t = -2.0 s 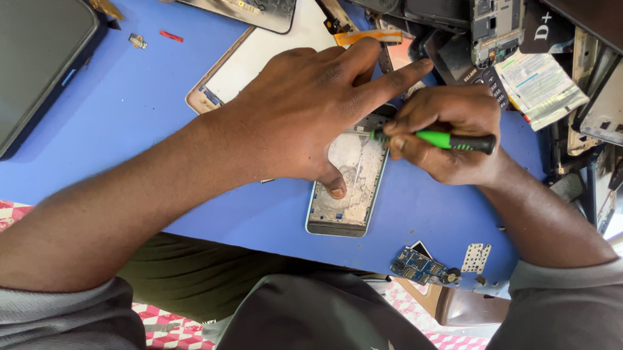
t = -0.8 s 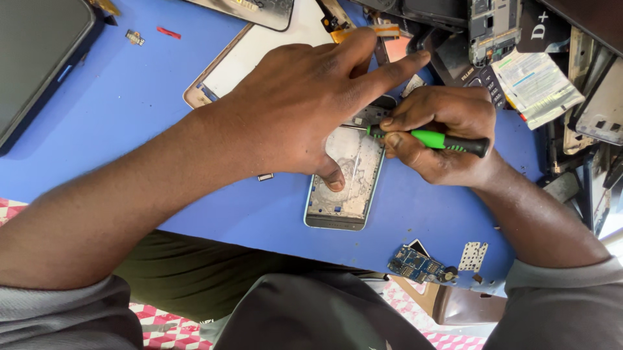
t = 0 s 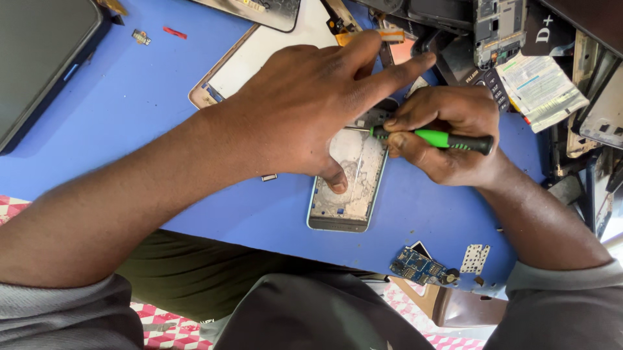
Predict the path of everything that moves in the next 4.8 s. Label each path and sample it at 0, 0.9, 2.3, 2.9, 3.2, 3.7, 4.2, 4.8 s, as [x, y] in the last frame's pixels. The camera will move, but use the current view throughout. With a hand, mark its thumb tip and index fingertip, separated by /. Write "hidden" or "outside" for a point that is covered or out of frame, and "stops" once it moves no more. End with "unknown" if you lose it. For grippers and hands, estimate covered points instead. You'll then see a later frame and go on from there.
green and black screwdriver: [421, 137] [422, 133] [424, 135] [404, 158] [379, 173] stops
left hand: [332, 188]/[427, 56] [329, 189]/[423, 58] [333, 190]/[426, 57] [329, 185]/[428, 54] [329, 187]/[423, 52] [331, 186]/[420, 48] [333, 187]/[425, 42] [334, 187]/[426, 41]
right hand: [396, 136]/[407, 128] [396, 136]/[402, 128] [396, 134]/[405, 127] [378, 154]/[389, 147] [355, 165]/[362, 157] [351, 163]/[351, 153] [363, 162]/[366, 157] [355, 158]/[364, 158]

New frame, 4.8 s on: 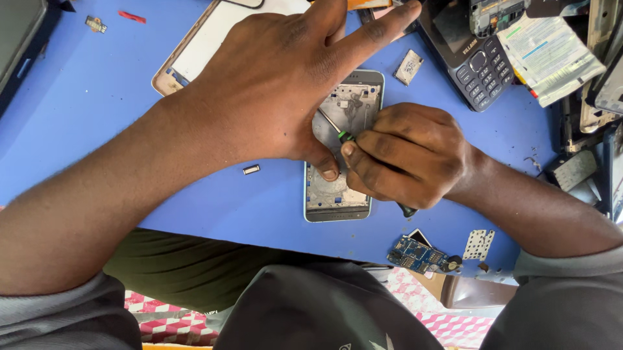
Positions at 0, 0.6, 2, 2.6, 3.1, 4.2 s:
green and black screwdriver: [365, 160] [372, 158] [375, 152] [374, 156] [372, 155] [376, 159]
right hand: [341, 146]/[350, 145] [352, 148]/[359, 143] [357, 136]/[365, 135] [349, 142]/[357, 142] [356, 144]/[364, 142] [353, 146]/[357, 147]

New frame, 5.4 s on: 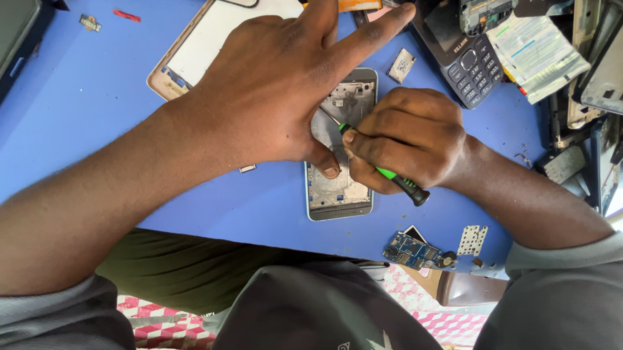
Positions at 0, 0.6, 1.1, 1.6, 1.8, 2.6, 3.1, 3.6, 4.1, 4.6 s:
green and black screwdriver: [372, 154] [371, 152] [370, 151] [370, 154] [370, 149] [383, 150] [375, 155] [383, 147] [379, 159] [379, 156]
light blue smartphone chassis: [341, 144] [341, 145] [341, 146] [339, 145] [338, 147] [327, 153] [319, 153] [322, 154] [322, 146] [322, 143]
left hand: [317, 174]/[406, 7] [319, 174]/[411, 5] [318, 169]/[411, 5] [315, 172]/[408, 7] [315, 173]/[411, 4] [309, 166]/[413, 41] [313, 164]/[410, 46] [308, 160]/[406, 53] [315, 156]/[408, 48] [315, 156]/[412, 49]
right hand: [351, 141]/[359, 140] [348, 138]/[358, 137] [350, 139]/[359, 138] [345, 144]/[353, 141] [352, 138]/[361, 136] [362, 141]/[360, 129] [333, 144]/[340, 133] [336, 133]/[350, 127] [336, 148]/[349, 143] [339, 146]/[349, 139]

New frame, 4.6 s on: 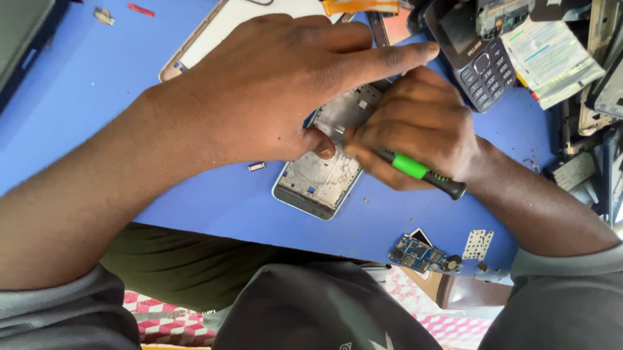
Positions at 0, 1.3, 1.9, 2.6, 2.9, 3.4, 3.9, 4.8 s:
green and black screwdriver: [391, 158] [400, 142] [405, 135] [401, 135] [397, 143] [390, 150] [393, 151] [381, 171]
light blue smartphone chassis: [335, 144] [342, 139] [341, 139] [337, 132] [344, 123] [353, 117] stops
left hand: [326, 157]/[432, 50] [326, 156]/[421, 48] [327, 148]/[434, 37] [295, 160]/[410, 44] [284, 182]/[423, 36] [296, 174]/[425, 23] [296, 175]/[422, 23] [278, 179]/[413, 36]
right hand: [351, 147]/[362, 140] [363, 122]/[376, 125] [360, 114]/[376, 111] [363, 114]/[373, 112] [352, 124]/[369, 129] [352, 132]/[366, 133] [354, 133]/[367, 133] [343, 189]/[337, 162]

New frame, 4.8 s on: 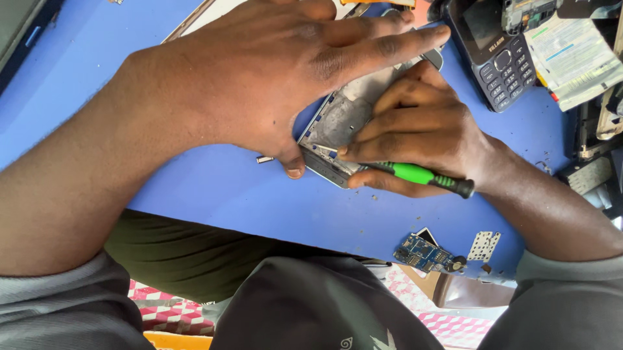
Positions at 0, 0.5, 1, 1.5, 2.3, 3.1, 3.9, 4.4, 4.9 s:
green and black screwdriver: [394, 168] [389, 172] [404, 166] [403, 171] [454, 143] [464, 177] [477, 142] [465, 134] [448, 147]
light blue smartphone chassis: [368, 109] [367, 111] [370, 111] [372, 111] [376, 99] [335, 116] [327, 135] stops
left hand: [287, 172]/[440, 28] [290, 170]/[442, 30] [292, 172]/[433, 32] [297, 169]/[434, 32] [319, 163]/[430, 67] [408, 31]/[370, 61] [411, 51]/[356, 78] [399, 69]/[384, 68] [400, 69]/[385, 65]
right hand: [354, 185]/[350, 157] [344, 174]/[346, 166] [352, 169]/[354, 158] [350, 167]/[355, 160] [398, 137]/[405, 126] [414, 157]/[441, 153] [439, 138]/[443, 107] [425, 118]/[431, 101] [404, 128]/[414, 116]

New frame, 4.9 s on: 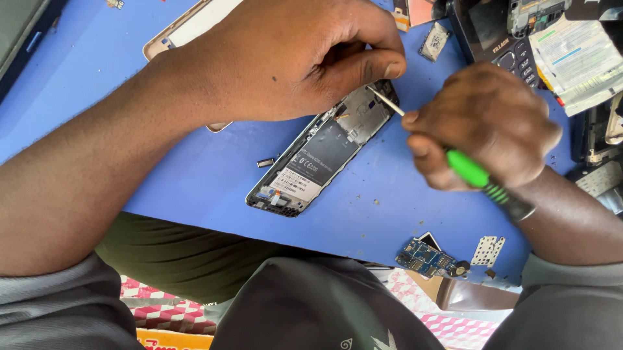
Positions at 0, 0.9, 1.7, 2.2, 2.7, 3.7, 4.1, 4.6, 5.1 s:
green and black screwdriver: [451, 154] [473, 117] [541, 81] [462, 130] [446, 154] [423, 155] stops
light blue smartphone chassis: [326, 143] [373, 144] [376, 125] [373, 129] [367, 138] stops
left hand: [401, 74]/[386, 70] [376, 84]/[431, 21] [383, 62]/[400, 59] [378, 66]/[398, 57] [365, 61]/[427, 27] [372, 56]/[416, 21] [367, 56]/[422, 8] [372, 57]/[401, 15] [373, 59]/[359, 40]
right hand: [405, 133]/[415, 121] [423, 116]/[430, 87] [568, 68]/[513, 71] [414, 120]/[423, 99] [396, 126]/[408, 124] [382, 130]/[395, 126] stops

